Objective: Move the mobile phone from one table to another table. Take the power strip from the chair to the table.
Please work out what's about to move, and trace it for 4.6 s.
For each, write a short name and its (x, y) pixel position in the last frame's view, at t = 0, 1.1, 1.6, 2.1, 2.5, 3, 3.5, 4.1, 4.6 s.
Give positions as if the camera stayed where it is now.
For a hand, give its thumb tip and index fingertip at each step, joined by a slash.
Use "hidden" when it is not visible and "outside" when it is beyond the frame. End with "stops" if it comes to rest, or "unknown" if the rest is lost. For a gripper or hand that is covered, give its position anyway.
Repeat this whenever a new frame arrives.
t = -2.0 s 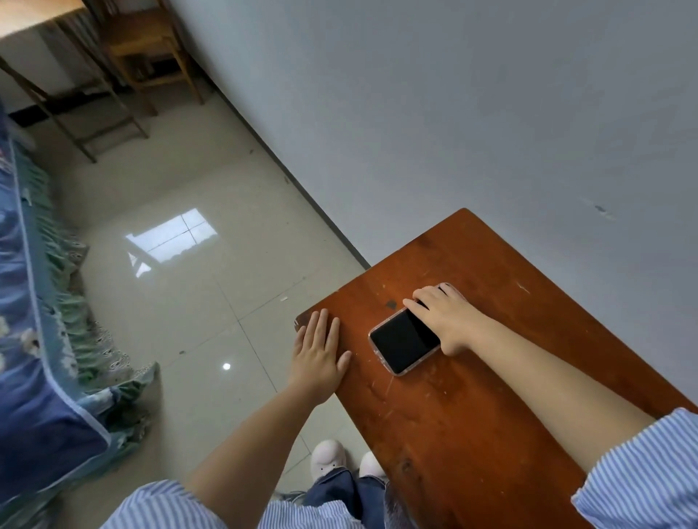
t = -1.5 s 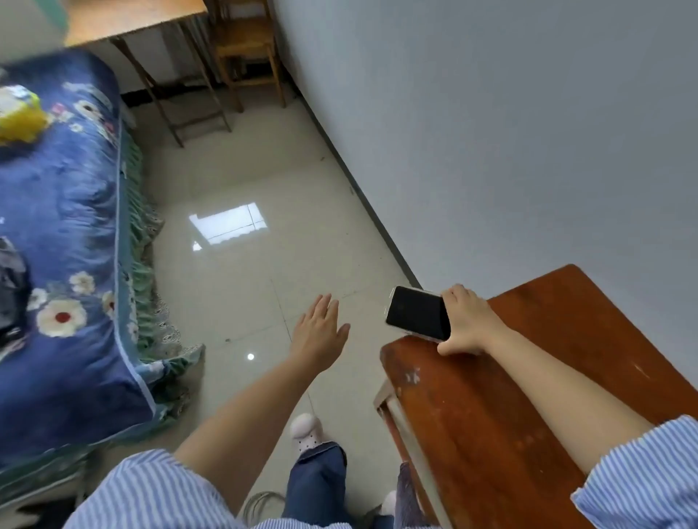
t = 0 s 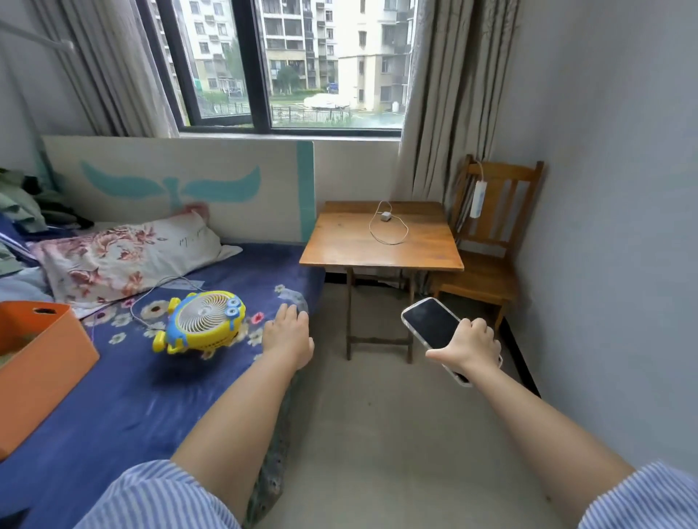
black smartphone in clear case: (445, 336) (358, 210) (337, 232) stops
left hand: (308, 333)/(301, 316) (316, 211)/(313, 208) (319, 242)/(314, 238) (321, 248)/(315, 243) (340, 214)/(339, 211) (423, 186)/(424, 180) (484, 184)/(484, 177) (485, 175)/(478, 175) (479, 168)/(475, 174)
right hand: (426, 353)/(461, 331) (350, 215)/(363, 208) (332, 236)/(337, 230) (328, 237)/(332, 230) (358, 209)/(362, 208) (446, 183)/(450, 181) (514, 178)/(517, 176) (513, 170)/(513, 167) (505, 171)/(503, 163)

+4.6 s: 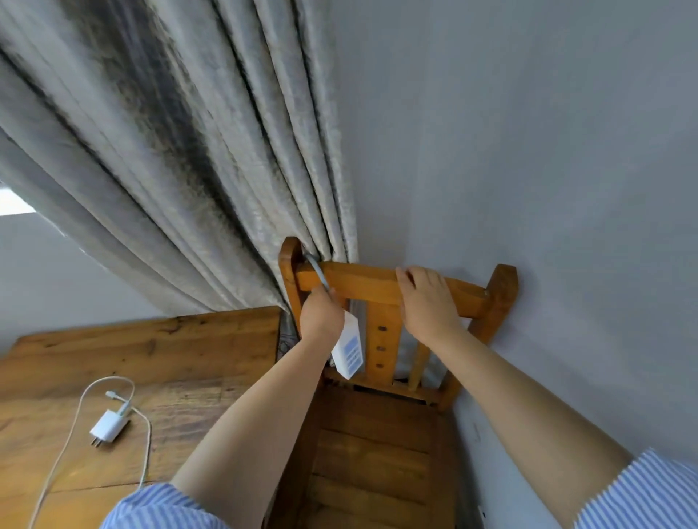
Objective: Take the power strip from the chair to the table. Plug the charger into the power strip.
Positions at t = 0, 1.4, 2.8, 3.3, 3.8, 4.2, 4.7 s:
white power strip: (346, 345) outside outside (137, 417) (187, 395) (176, 387) (169, 386)
white charger adapter: (109, 425) (109, 425) (109, 425) (109, 425) (109, 425) (98, 432) (83, 442)
white charging cable: (60, 458) (60, 458) (60, 458) (60, 458) (60, 458) (60, 458) outside
left hand: (327, 287)/(325, 296) outside outside (125, 438)/(137, 402) (184, 403)/(192, 372) (129, 411)/(119, 386) (91, 447)/(85, 436)
right hand: (407, 297)/(399, 262) (119, 509)/(115, 484) outside (217, 412)/(227, 405) (252, 387)/(252, 376) (236, 386)/(239, 367) (186, 405)/(184, 380)

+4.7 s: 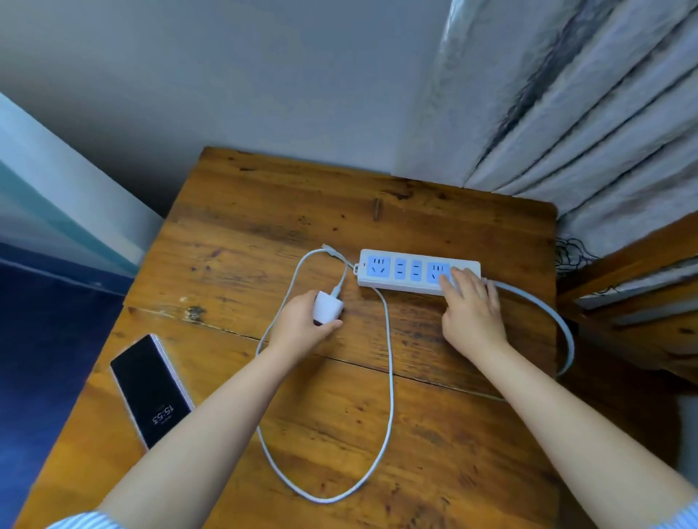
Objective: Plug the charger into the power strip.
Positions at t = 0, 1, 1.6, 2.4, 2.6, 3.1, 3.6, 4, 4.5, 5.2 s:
white charger adapter: (326, 308) (403, 304) (427, 267) (424, 265) (426, 261) (422, 263) stops
white charging cable: (327, 500) (263, 527) (332, 495) (327, 494) (328, 493) (333, 494) (331, 496) (333, 497) stops
left hand: (338, 317)/(320, 299) (300, 306)/(298, 313) (335, 315)/(310, 287) (335, 315)/(310, 287) (335, 315)/(310, 287) (335, 315)/(309, 287) (334, 315)/(309, 287) (335, 315)/(310, 287) (337, 315)/(312, 287) (314, 389)/(303, 364)
right hand: (451, 306)/(443, 272) (387, 298)/(392, 283) (433, 276)/(429, 253) (434, 275)/(426, 251) (437, 272)/(427, 247) (432, 273)/(426, 248) (428, 272)/(423, 247) (424, 280)/(422, 251) (420, 278)/(416, 248) (368, 344)/(360, 340)

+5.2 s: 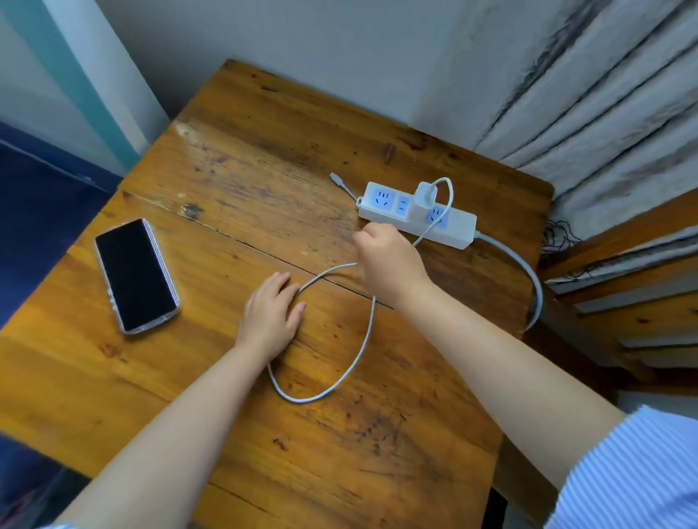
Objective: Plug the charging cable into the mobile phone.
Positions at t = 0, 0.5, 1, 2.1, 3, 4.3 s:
black smartphone in clear case: (136, 275) (136, 275) (136, 275) (159, 276) (192, 294) (208, 300)
white charging cable: (305, 400) (310, 409) (325, 430) (310, 391) (290, 420) (303, 434)
left hand: (300, 301)/(293, 279) (275, 294)/(271, 267) (197, 299)/(195, 283) (157, 303)/(167, 239) (198, 331)/(226, 257) (218, 327)/(252, 269)
right hand: (365, 255)/(358, 251) (363, 241)/(361, 230) (319, 267)/(319, 259) (301, 288)/(298, 284) (253, 296)/(253, 305) (271, 315)/(274, 320)

